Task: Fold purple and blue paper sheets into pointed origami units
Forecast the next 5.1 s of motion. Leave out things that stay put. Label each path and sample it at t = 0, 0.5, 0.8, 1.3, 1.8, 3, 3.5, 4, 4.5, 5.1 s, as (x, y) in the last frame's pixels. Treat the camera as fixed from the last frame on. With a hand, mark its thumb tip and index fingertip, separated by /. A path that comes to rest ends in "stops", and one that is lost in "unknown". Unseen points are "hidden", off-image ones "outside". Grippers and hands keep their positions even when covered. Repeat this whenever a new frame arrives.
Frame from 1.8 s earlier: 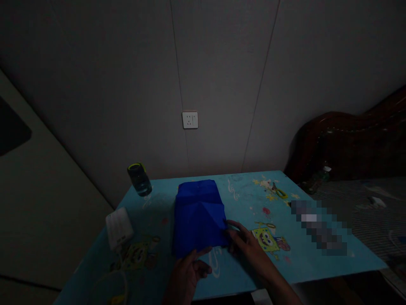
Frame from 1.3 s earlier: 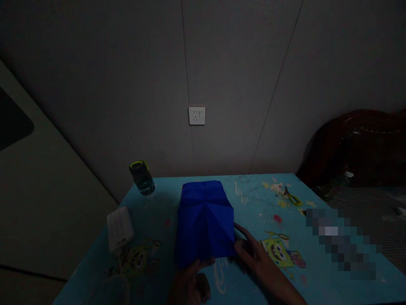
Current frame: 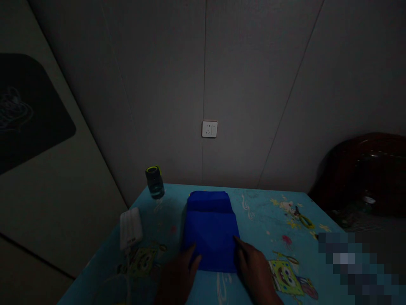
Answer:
stack of blue and purple paper sheets: (211, 231) (208, 229) (210, 230) (210, 230) (210, 230) (211, 232) (214, 250) (216, 245) (216, 245) (217, 242)
left hand: (195, 257)/(196, 245) (190, 257)/(192, 251) (192, 256)/(195, 249) (192, 253)/(200, 239) (196, 256)/(203, 242) (192, 229)/(194, 220) (194, 225)/(195, 226) unknown
right hand: (240, 249)/(233, 237) (213, 243)/(208, 227) (201, 238)/(202, 221) (200, 237)/(201, 222) (189, 205)/(192, 197) (232, 221)/(232, 215) (234, 223)/(233, 218) (235, 225)/(229, 221) (235, 228)/(228, 225) (231, 230)/(229, 231)

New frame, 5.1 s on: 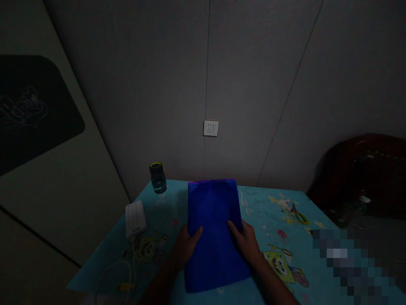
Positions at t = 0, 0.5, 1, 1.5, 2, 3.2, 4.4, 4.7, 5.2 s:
stack of blue and purple paper sheets: (215, 233) (243, 205) (255, 205) (252, 210) (252, 196) (216, 220) (218, 215) (213, 215) (213, 215)
creased purple paper sheet: hidden hidden hidden hidden hidden (216, 219) (218, 214) (217, 214) (224, 214)
left hand: (201, 225)/(198, 221) (171, 211)/(192, 200) (164, 213)/(189, 196) (151, 221)/(184, 195) (168, 219)/(178, 214) (206, 213)/(204, 202) (204, 216)/(202, 205) stops
right hand: (229, 221)/(227, 223) (250, 218)/(251, 228) (261, 218)/(261, 217) (259, 218)/(259, 221) (256, 218)/(256, 214) (230, 211)/(233, 206) (238, 203)/(238, 201) (238, 207)/(241, 201) (246, 201)/(241, 203)

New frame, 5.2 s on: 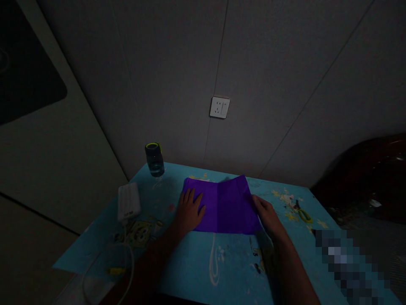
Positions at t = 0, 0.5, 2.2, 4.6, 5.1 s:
creased purple paper sheet: (225, 206) (216, 208) (213, 202) (221, 200) (224, 202)
left hand: (204, 206)/(203, 194) (192, 192)/(195, 187) (201, 197)/(198, 189) (200, 200)/(202, 193) (202, 200)/(201, 191)
right hand: (252, 196)/(244, 195) (210, 222)/(206, 210) (230, 202)/(229, 198) (248, 197)/(253, 188) (243, 200)/(244, 195)

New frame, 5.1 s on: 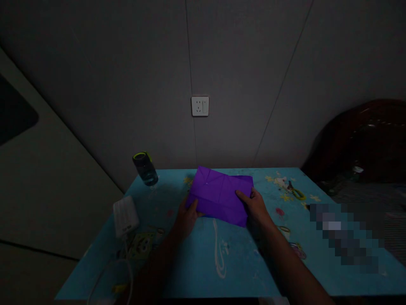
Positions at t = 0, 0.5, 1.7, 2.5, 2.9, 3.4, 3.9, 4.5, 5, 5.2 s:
creased purple paper sheet: (219, 197) (221, 204) (214, 212) (216, 213) (218, 216) (222, 213) (220, 213) (217, 203) (221, 199) (220, 203)
left hand: (197, 200)/(196, 191) (195, 194)/(200, 192) (212, 218)/(216, 204) (215, 226)/(216, 207) (208, 213)/(214, 206) (213, 221)/(218, 213) (205, 219)/(214, 207) (201, 206)/(206, 198) stops
right hand: (237, 191)/(238, 187) (234, 195)/(236, 191) (218, 217)/(214, 207) (222, 221)/(219, 216) (227, 207)/(227, 200) (231, 220)/(230, 207) (235, 212)/(229, 204) (240, 205)/(234, 198) (245, 198)/(244, 196) (246, 199)/(243, 195)

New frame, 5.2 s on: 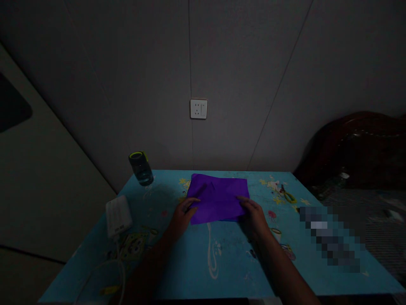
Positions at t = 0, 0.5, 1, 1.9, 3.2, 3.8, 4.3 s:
left hand: (197, 207)/(199, 201) (198, 205)/(196, 194) (193, 203)/(194, 201) (197, 203)/(195, 193) (192, 202)/(194, 198) (194, 201)/(195, 194) (201, 210)/(201, 195)

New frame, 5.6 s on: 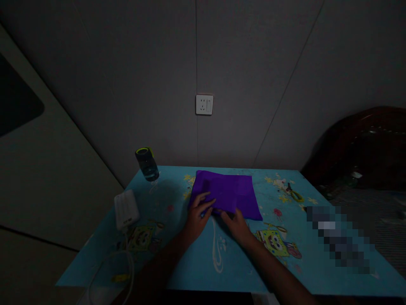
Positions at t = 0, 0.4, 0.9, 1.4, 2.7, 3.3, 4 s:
creased purple paper sheet: (221, 196) (221, 196) (217, 194) (217, 196) (222, 212) (222, 213) (219, 208)
left hand: (213, 209)/(216, 201) (208, 203)/(206, 195) (209, 203)/(207, 203) (210, 205)/(207, 198) (210, 206)/(210, 205) (215, 213)/(220, 204) (217, 217)/(215, 197)
right hand: (221, 210)/(217, 201) (225, 204)/(221, 202) (227, 203)/(231, 191) (226, 210)/(224, 199) (236, 205)/(233, 209) (233, 203)/(233, 198) (227, 212)/(227, 199)

